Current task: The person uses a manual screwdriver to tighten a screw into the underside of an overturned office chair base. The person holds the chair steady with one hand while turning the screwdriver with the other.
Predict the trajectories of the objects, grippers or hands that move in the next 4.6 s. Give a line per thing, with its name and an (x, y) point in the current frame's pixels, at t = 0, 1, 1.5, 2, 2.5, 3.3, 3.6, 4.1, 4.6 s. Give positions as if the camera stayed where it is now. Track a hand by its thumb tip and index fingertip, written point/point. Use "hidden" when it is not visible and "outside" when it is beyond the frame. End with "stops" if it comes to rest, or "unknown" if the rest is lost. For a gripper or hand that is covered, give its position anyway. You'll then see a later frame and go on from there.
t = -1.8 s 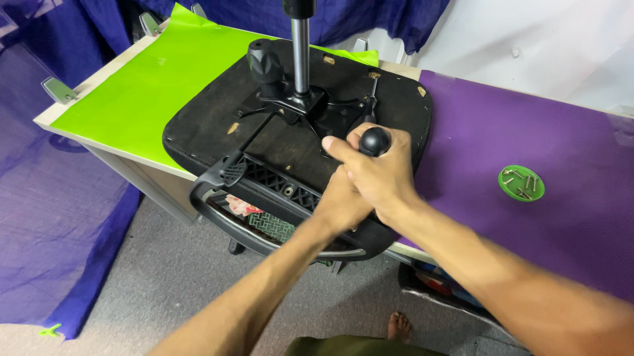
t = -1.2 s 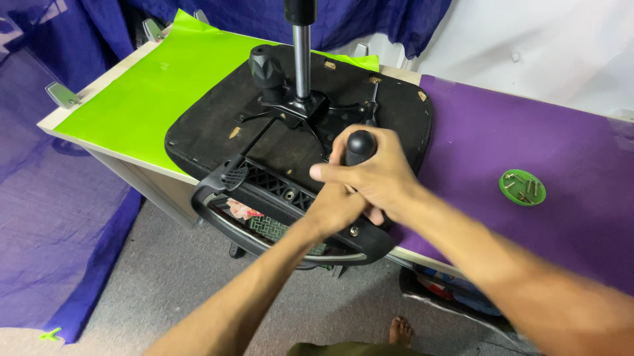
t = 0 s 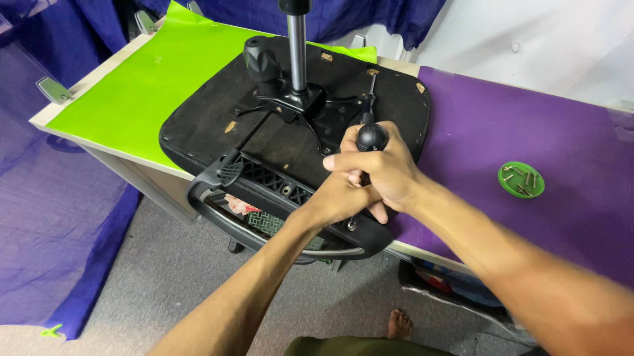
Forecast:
left hand: (384, 190)/(388, 184) (383, 181)/(387, 176) (381, 187)/(381, 171) (380, 183)/(372, 180) (385, 192)/(385, 195) (387, 187)/(386, 185) (376, 176)/(373, 185) (382, 198)/(383, 194) (385, 182)/(378, 166)
right hand: (332, 161)/(358, 167) (326, 146)/(346, 153) (338, 137)/(363, 153) (331, 136)/(349, 150) (334, 153)/(367, 167) (329, 142)/(361, 164) (328, 139)/(339, 144) (327, 157)/(358, 177) (325, 140)/(347, 155)

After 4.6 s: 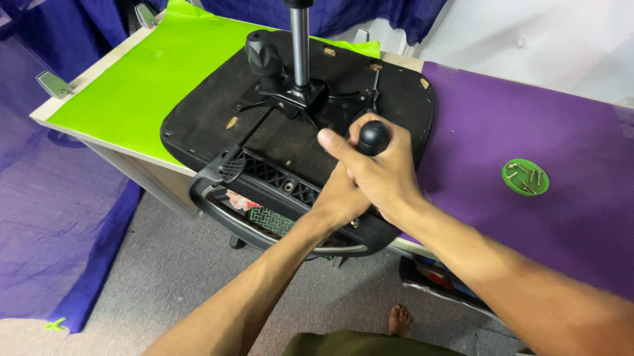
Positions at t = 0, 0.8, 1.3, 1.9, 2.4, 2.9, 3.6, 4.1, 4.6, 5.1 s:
black-handled screwdriver: (368, 163) (350, 155) (366, 163) (365, 163) (368, 161) (369, 162) (370, 163) (371, 167) (358, 167) (362, 171)
left hand: (386, 179)/(379, 162) (373, 181)/(365, 148) (381, 183)/(383, 180) (386, 187)/(385, 186) (386, 182)/(384, 171) (386, 183)/(380, 166) (383, 190)/(387, 181) (387, 192)/(387, 184) (387, 183)/(388, 187) (385, 196)/(386, 198)
right hand: (326, 136)/(348, 151) (327, 153)/(329, 136) (330, 146)/(352, 161) (338, 146)/(363, 165) (332, 129)/(349, 157) (337, 147)/(351, 160) (340, 125)/(350, 152) (340, 135)/(353, 166) (328, 163)/(343, 170) (329, 159)/(360, 187)

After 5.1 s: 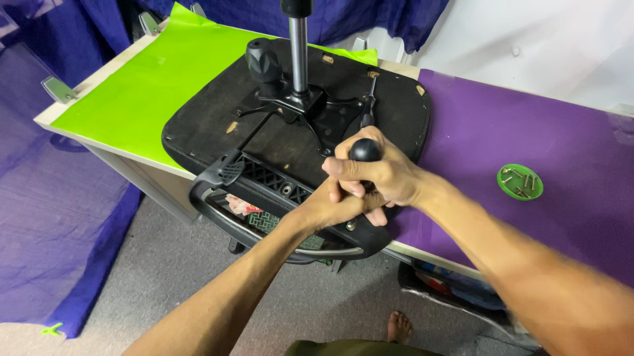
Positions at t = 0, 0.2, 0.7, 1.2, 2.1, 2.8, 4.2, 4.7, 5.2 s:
black-handled screwdriver: (362, 175) (358, 170) (360, 174) (359, 168) (361, 169) (361, 162) (353, 165) (354, 164) (349, 166)
left hand: (384, 200)/(385, 201) (371, 194)/(371, 194) (380, 201)/(385, 200) (377, 183)/(373, 177) (382, 187)/(375, 175) (381, 181)/(378, 165) (374, 192)/(377, 189) (373, 201)/(378, 197) (373, 190)/(378, 190)
right hand: (330, 162)/(360, 189) (321, 159)/(343, 173) (324, 160)/(350, 180) (315, 156)/(337, 163) (313, 153)/(341, 167) (318, 149)/(344, 159) (313, 148)/(335, 163) (317, 147)/(338, 162) (313, 155)/(337, 166)

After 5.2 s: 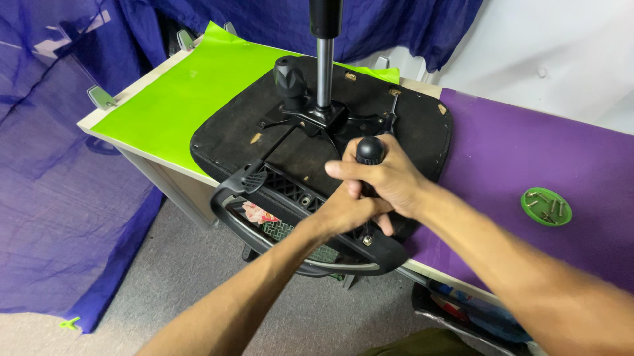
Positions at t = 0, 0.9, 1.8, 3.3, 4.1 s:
left hand: (391, 203)/(396, 204) (400, 211)/(398, 218) (395, 190)/(394, 181) (389, 195)/(394, 192) (396, 188)/(384, 174)
right hand: (335, 166)/(357, 178) (345, 177)/(369, 190) (341, 160)/(355, 166) (346, 163)/(362, 170) (335, 157)/(355, 159)

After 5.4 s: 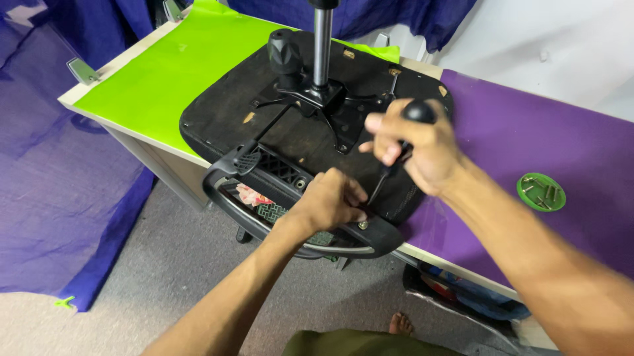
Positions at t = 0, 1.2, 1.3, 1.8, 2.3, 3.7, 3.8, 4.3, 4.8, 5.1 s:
black-handled screwdriver: (400, 148) (381, 173) (382, 173) (379, 168) (374, 173) (374, 166) (374, 166) (376, 165) (388, 166) (373, 160)
left hand: (362, 218)/(362, 200) (374, 202)/(364, 202) (374, 201)/(362, 203) (389, 194)/(389, 181) (397, 200)/(389, 194) (392, 182)/(383, 190) (393, 179)/(391, 185) (394, 181)/(393, 177) (407, 187)/(385, 204) (387, 173)/(380, 152)
right hand: (373, 123)/(394, 141) (350, 151)/(371, 167) (347, 151)/(367, 167) (345, 130)/(364, 168) (338, 147)/(355, 170) (344, 153)/(360, 147) (346, 155)/(361, 149) (348, 155)/(365, 148) (362, 153)/(385, 174) (337, 153)/(355, 144)

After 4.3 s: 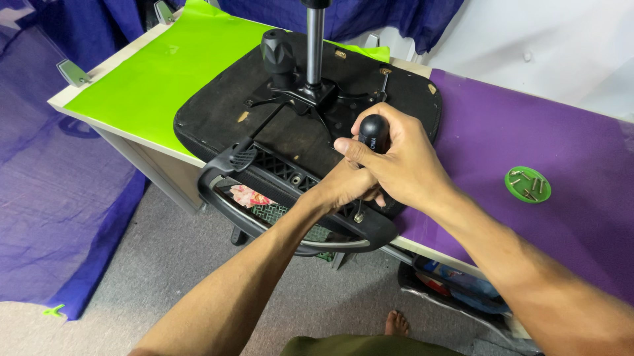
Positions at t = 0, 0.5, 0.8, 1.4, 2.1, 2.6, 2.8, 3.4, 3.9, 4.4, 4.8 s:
left hand: (387, 172)/(386, 170) (400, 179)/(379, 195) (380, 166)/(373, 146) (388, 190)/(387, 196) (387, 183)/(389, 182) (392, 169)/(385, 149) (391, 190)/(390, 194) (390, 179)/(381, 179) (386, 174)/(377, 162) (394, 186)/(394, 192) (385, 183)/(391, 189)
right hand: (342, 145)/(358, 139) (356, 142)/(378, 164) (331, 144)/(349, 136) (341, 146)/(366, 167) (338, 127)/(363, 155) (330, 136)/(350, 146) (338, 136)/(362, 160) (330, 129)/(358, 153) (337, 129)/(350, 145) (339, 142)/(365, 159) (334, 157)/(354, 168)

